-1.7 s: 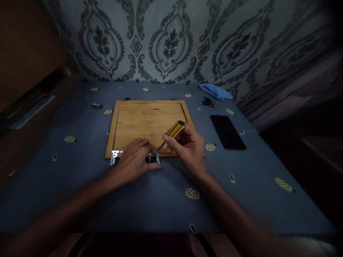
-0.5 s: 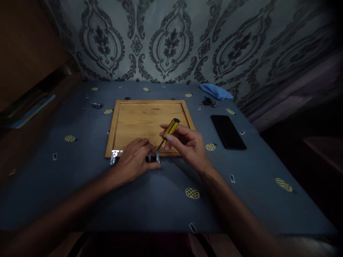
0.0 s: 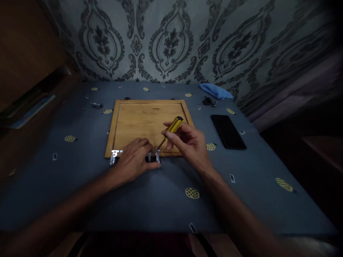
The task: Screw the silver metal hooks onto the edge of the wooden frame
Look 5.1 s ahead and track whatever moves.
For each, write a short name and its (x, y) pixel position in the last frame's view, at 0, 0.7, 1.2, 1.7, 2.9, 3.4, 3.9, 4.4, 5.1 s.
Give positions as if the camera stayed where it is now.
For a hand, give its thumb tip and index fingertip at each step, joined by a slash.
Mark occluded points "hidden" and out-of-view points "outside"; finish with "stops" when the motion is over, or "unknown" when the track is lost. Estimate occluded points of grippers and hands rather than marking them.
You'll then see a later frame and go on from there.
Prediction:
yellow and black screwdriver: (171, 131) (171, 132) (169, 137) (168, 139) (169, 133) (179, 132) (172, 134) (170, 134) (172, 137)
right hand: (163, 133)/(164, 129) (161, 135)/(164, 131) (157, 143)/(167, 142) (158, 144)/(162, 143) (161, 137)/(162, 134) (170, 131)/(174, 134) (161, 135)/(173, 141) (161, 137)/(168, 138) (163, 136)/(173, 141)

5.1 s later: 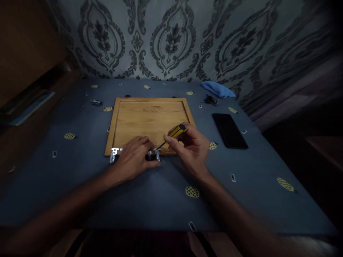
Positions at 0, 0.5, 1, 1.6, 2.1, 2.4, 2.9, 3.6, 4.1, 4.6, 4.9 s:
right hand: (163, 134)/(174, 139) (167, 131)/(177, 139) (163, 133)/(166, 132) (163, 133)/(164, 131) (168, 134)/(169, 131) (166, 134)/(171, 138) (159, 137)/(168, 138) (160, 137)/(166, 135) (160, 138)/(172, 142) (167, 133)/(175, 140) (166, 133)/(177, 142)

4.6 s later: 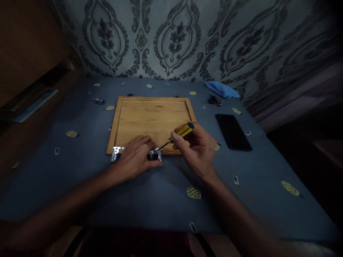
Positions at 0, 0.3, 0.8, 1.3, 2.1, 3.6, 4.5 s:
right hand: (170, 133)/(178, 140) (169, 133)/(179, 141) (164, 135)/(174, 139) (165, 135)/(166, 134) (172, 133)/(173, 134) (163, 137)/(170, 141) (163, 137)/(178, 144)

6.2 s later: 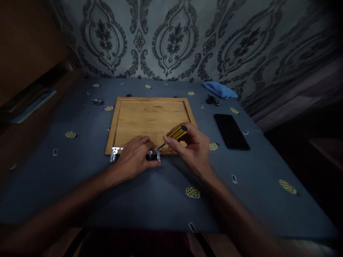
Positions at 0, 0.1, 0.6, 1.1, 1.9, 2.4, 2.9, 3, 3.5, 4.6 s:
right hand: (160, 136)/(172, 141) (161, 136)/(169, 137) (163, 134)/(169, 140) (164, 135)/(170, 143) (169, 133)/(173, 141) (165, 135)/(167, 137) (163, 136)/(173, 143) (162, 135)/(174, 144) (161, 136)/(165, 135) (164, 134)/(170, 140)

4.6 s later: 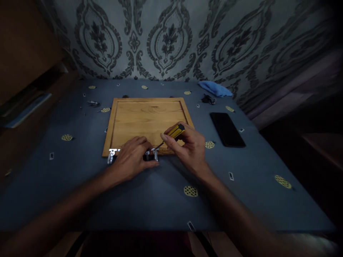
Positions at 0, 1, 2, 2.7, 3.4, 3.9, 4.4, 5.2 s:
yellow and black screwdriver: (171, 135) (167, 134) (170, 133) (168, 134) (176, 131) (178, 137) (177, 138) (185, 167)
right hand: (159, 134)/(167, 140) (157, 136)/(168, 143) (162, 132)/(170, 141) (159, 135)/(166, 141) (170, 129)/(173, 136) (171, 135)/(173, 140) (170, 137)/(171, 140) (178, 169)/(170, 157)

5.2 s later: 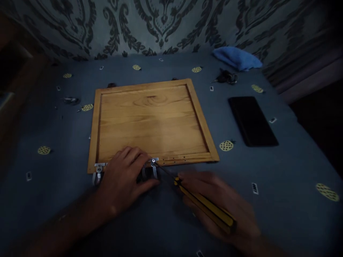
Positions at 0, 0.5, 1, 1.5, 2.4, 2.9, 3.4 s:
yellow and black screwdriver: (194, 196) (198, 201) (198, 199) (196, 192) (194, 180) (191, 178) (189, 180)
right hand: (183, 195)/(172, 181) (189, 201)/(176, 186) (188, 197)/(177, 183) (188, 188)/(176, 177) (184, 178)/(181, 172) (181, 176)/(178, 171) (180, 176)/(177, 175)

